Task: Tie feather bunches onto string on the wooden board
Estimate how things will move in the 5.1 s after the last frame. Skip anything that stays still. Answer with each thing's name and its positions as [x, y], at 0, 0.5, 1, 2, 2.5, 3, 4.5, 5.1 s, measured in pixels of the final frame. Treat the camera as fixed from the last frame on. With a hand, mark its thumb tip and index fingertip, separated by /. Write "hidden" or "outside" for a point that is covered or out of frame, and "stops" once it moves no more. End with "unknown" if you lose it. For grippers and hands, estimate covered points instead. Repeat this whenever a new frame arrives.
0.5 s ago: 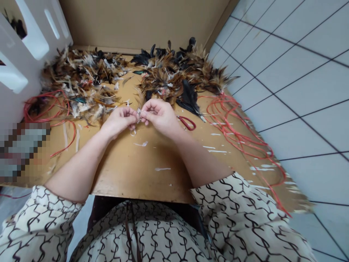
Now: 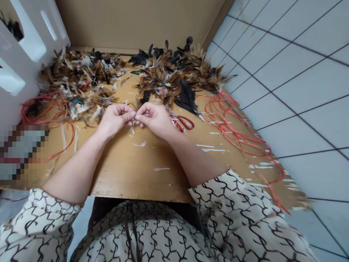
brown feather bunch with long black plume: [137, 112] [136, 114] [136, 115] [135, 118] [138, 116] [135, 108] [135, 107] [138, 103]
left hand: [143, 113]/[134, 116] [142, 114]/[134, 116] [135, 120]/[134, 114] [138, 119]/[137, 117] [143, 116]/[136, 116] [130, 109]/[129, 110] [135, 110]/[129, 111] [139, 110]/[131, 111]
right hand: [133, 117]/[138, 116] [135, 118]/[141, 115] [133, 118]/[138, 116] [138, 115]/[131, 117] [139, 114]/[134, 118] [137, 116]/[133, 121] [134, 119]/[130, 123] [128, 113]/[135, 117]

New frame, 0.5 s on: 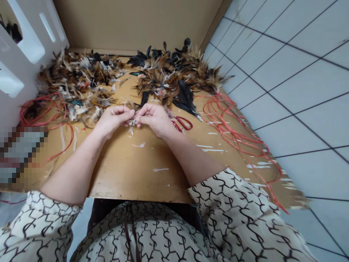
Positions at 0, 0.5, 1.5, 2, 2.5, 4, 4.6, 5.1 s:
brown feather bunch with long black plume: [134, 115] [134, 116] [134, 119] [136, 117] [133, 109] [133, 108] [136, 104] [139, 103]
left hand: [140, 115]/[132, 117] [133, 121]/[132, 115] [136, 120]/[135, 118] [141, 117]/[134, 117] [128, 110]/[127, 111] [133, 111]/[127, 112] [138, 111]/[129, 112] [139, 113]/[130, 110]
right hand: [133, 119]/[139, 116] [132, 119]/[136, 117] [137, 116]/[130, 118] [137, 115]/[132, 118] [136, 117]/[131, 122] [132, 120]/[129, 124] [127, 114]/[133, 118] [132, 106]/[143, 110]

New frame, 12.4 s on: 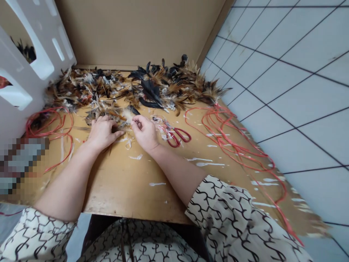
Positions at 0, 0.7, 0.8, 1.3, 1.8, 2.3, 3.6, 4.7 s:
small tan feather bunch: [128, 115] [136, 108] [138, 108] [134, 109] [122, 120] [121, 120] [121, 122] [131, 112]
left hand: [121, 131]/[117, 130] [110, 124]/[117, 123] [110, 124]/[118, 124] [108, 123]/[116, 124] [107, 122]/[115, 122] [108, 122]/[115, 120] [116, 127]/[124, 126] [127, 123]/[123, 121]
right hand: [131, 121]/[129, 124] [134, 117]/[135, 118] [135, 117]/[136, 116] [136, 116]/[134, 119] [128, 123]/[125, 125] [123, 126]/[126, 128] [126, 126]/[124, 132] [132, 115]/[134, 124]

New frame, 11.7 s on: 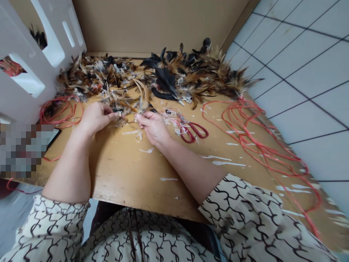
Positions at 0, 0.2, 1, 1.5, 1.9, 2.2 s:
small tan feather bunch: [142, 99] [143, 99] [142, 100] [128, 110] [152, 94] [152, 93]
left hand: [118, 117]/[113, 119] [117, 122]/[114, 122] [124, 119]/[123, 120] [128, 121]/[127, 123] [140, 115]/[134, 123] [146, 118]/[139, 121]
right hand: [132, 114]/[139, 119] [132, 114]/[139, 120] [134, 111]/[140, 117] [133, 120]/[136, 122] [142, 107]/[149, 113] [140, 106]/[147, 113]

